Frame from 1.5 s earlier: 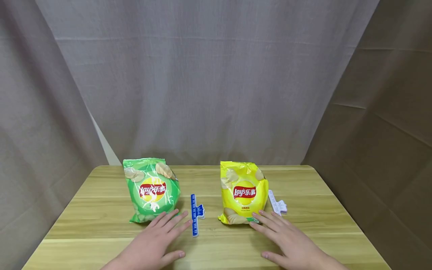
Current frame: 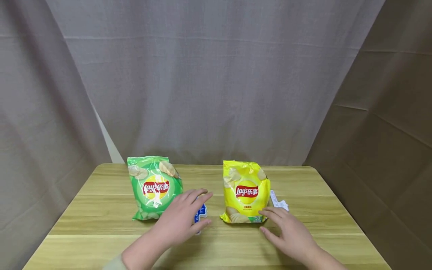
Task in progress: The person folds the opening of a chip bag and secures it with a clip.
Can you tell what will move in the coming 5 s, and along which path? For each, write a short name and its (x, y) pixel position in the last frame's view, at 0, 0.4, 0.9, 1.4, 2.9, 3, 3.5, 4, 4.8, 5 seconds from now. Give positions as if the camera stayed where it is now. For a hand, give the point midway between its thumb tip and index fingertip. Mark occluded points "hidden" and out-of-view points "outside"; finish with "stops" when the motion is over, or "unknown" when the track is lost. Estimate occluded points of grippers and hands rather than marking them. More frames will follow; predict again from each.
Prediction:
left hand: (220, 205) (229, 194) (237, 185) (243, 170) (253, 163) (253, 163) (253, 163) (254, 162) (253, 165) (254, 165)
right hand: (266, 220) (270, 209) (273, 196) (278, 187) (273, 188) stops

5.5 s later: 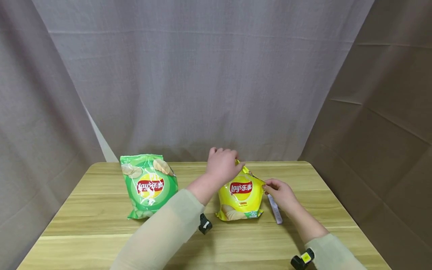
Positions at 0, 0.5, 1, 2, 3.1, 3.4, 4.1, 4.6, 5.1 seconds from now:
right hand: (270, 185) (270, 183) (267, 184) (268, 185) (288, 199) (288, 201) (285, 200) (284, 196) (282, 200)

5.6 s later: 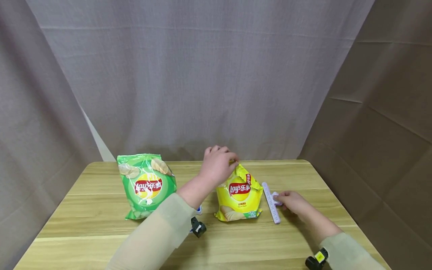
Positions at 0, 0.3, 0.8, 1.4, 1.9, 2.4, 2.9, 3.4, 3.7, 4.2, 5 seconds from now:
lavender bag clip: (272, 202) (272, 197) (272, 191) (271, 185) (267, 184) (265, 182) (264, 182) (263, 182) (262, 182) (260, 182) (259, 186)
right hand: (282, 198) (283, 193) (283, 187) (283, 184) (279, 181) (279, 178) (276, 178) (274, 177) (272, 177) (271, 177) (269, 180)

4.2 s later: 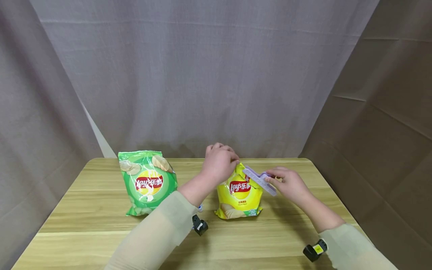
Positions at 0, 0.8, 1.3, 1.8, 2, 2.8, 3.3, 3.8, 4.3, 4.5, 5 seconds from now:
lavender bag clip: (261, 180) (260, 184) (257, 182) (255, 180) (254, 179) (253, 179) (253, 178) (252, 178) (253, 176) stops
right hand: (272, 176) (270, 178) (267, 176) (266, 175) (264, 173) (264, 172) (263, 172) (263, 171) (263, 169) stops

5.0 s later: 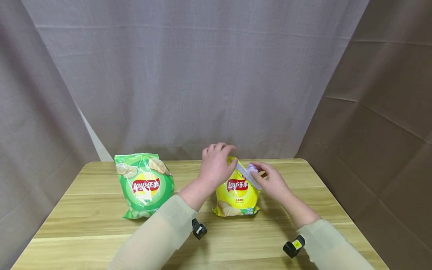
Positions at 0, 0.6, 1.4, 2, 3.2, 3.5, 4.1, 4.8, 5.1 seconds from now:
left hand: (243, 154) (242, 154) (229, 160) (202, 175) (163, 179) (156, 171) (154, 157) (157, 154) (156, 154)
right hand: (258, 167) (256, 167) (266, 167) (249, 184) (222, 191) (211, 190) (195, 188) (185, 183) (181, 182)

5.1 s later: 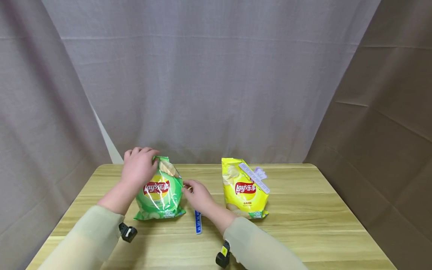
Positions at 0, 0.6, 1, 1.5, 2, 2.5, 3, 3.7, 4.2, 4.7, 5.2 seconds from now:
right hand: (190, 185) (189, 187) (190, 187) (190, 187) (190, 187) (190, 188) (191, 186) (190, 192) (192, 193) (204, 200) (208, 209)

